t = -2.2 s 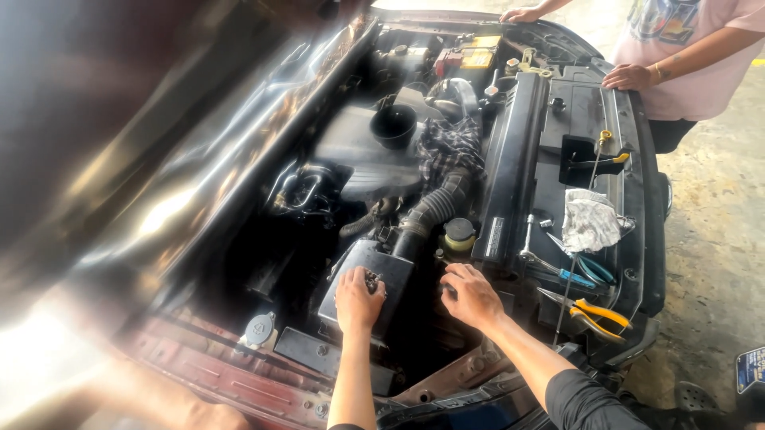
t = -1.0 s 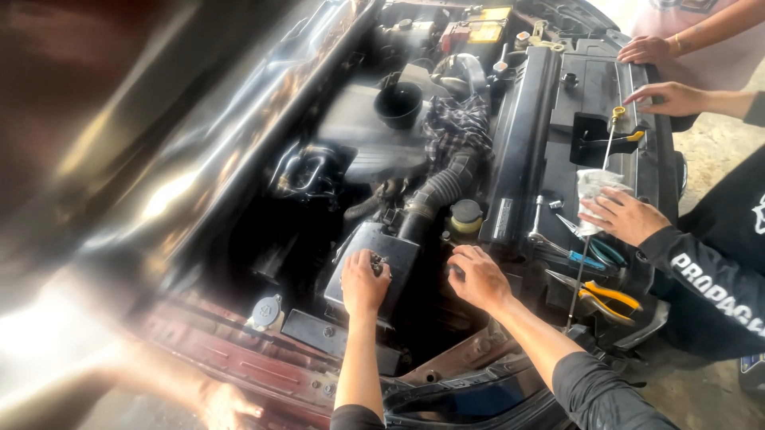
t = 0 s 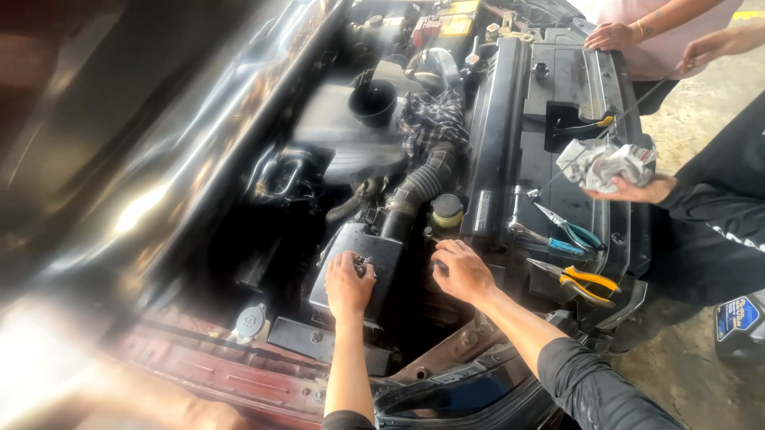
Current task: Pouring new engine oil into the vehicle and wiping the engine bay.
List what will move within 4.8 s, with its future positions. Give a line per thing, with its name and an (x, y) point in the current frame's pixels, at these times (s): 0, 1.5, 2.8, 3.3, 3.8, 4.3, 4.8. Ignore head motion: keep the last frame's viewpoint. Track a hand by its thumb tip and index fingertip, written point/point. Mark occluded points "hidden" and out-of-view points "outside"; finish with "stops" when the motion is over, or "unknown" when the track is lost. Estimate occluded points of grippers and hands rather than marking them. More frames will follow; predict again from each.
small crumpled grey-white rag: (361, 265) (362, 265) (363, 261) hidden hidden hidden (372, 283)
left hand: (369, 265)/(356, 257) (369, 266)/(357, 259) (370, 263)/(356, 258) (442, 216)/(435, 189) unknown
right hand: (437, 268)/(436, 261) (438, 268)/(436, 261) (434, 263)/(432, 254) (423, 254)/(432, 245) (425, 208)/(419, 206) (411, 262)/(410, 259) (420, 260)/(419, 257)

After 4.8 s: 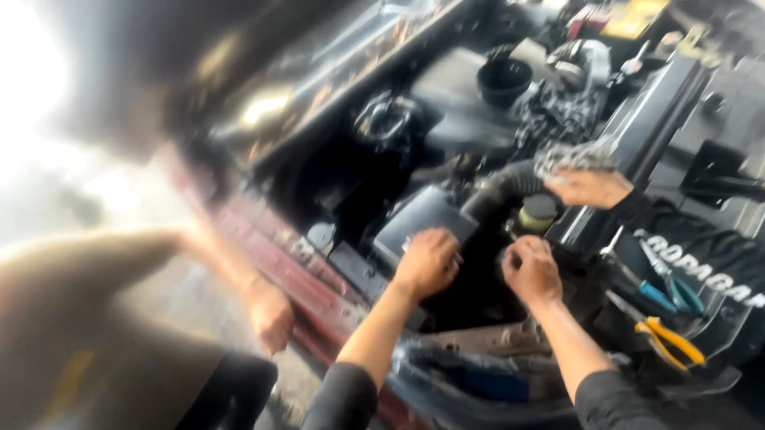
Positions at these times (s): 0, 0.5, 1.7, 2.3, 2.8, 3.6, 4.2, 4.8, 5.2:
small crumpled grey-white rag: (454, 257) (443, 242) stops
left hand: (454, 264)/(456, 248) (446, 243)/(437, 231) stops
right hand: (510, 255)/(511, 252) (519, 253)/(520, 249) (521, 245)/(521, 242) (516, 249)/(517, 244) (516, 250)/(517, 245) (518, 246)/(531, 240) stops

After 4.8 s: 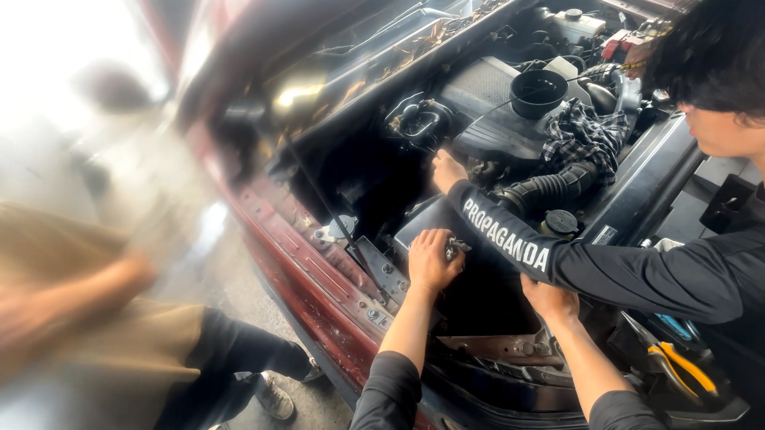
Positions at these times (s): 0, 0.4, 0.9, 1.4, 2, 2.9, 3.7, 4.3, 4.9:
small crumpled grey-white rag: (455, 248) (453, 249) (450, 248) (503, 300) (485, 322) (514, 346) outside outside (509, 382)
left hand: (458, 252)/(450, 237) (458, 253)/(450, 237) (458, 254)/(450, 236) (501, 311)/(490, 274) (469, 330)/(496, 314) (500, 327)/(508, 345) outside outside/(583, 388) (502, 372)/(508, 357)
right hand: (523, 271)/(536, 264) (522, 271)/(535, 263) (518, 273)/(528, 259) (518, 278)/(504, 261) (553, 378)/(514, 330) (534, 361)/(532, 350) outside outside/(748, 427) outside/(653, 394)

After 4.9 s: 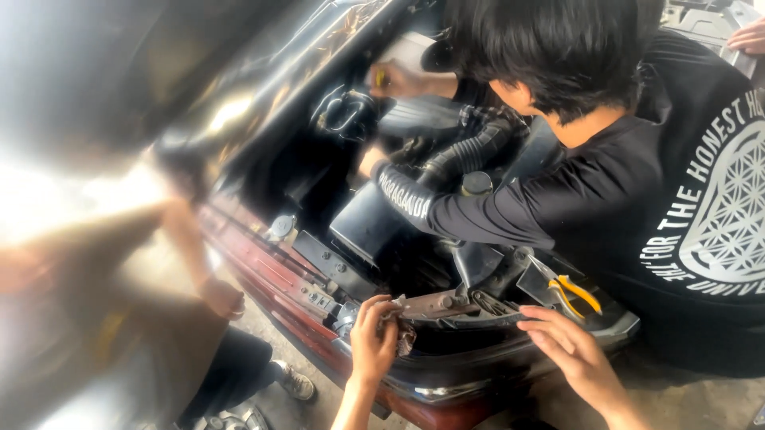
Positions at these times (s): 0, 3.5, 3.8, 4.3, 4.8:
small crumpled grey-white rag: (397, 325) (534, 400) (547, 405) (583, 343) (693, 416)
yellow-handled long-nose pliers: (569, 291) (569, 291) (569, 291) (570, 299) (716, 371)
left hand: (391, 318)/(394, 304) (512, 423)/(525, 378) (463, 397)/(466, 360) (443, 386)/(446, 362) (578, 235)/(587, 220)
right hand: (536, 335)/(521, 310) (564, 385)/(557, 362) (555, 379)/(549, 379) (569, 312)/(586, 297) (683, 375)/(689, 369)

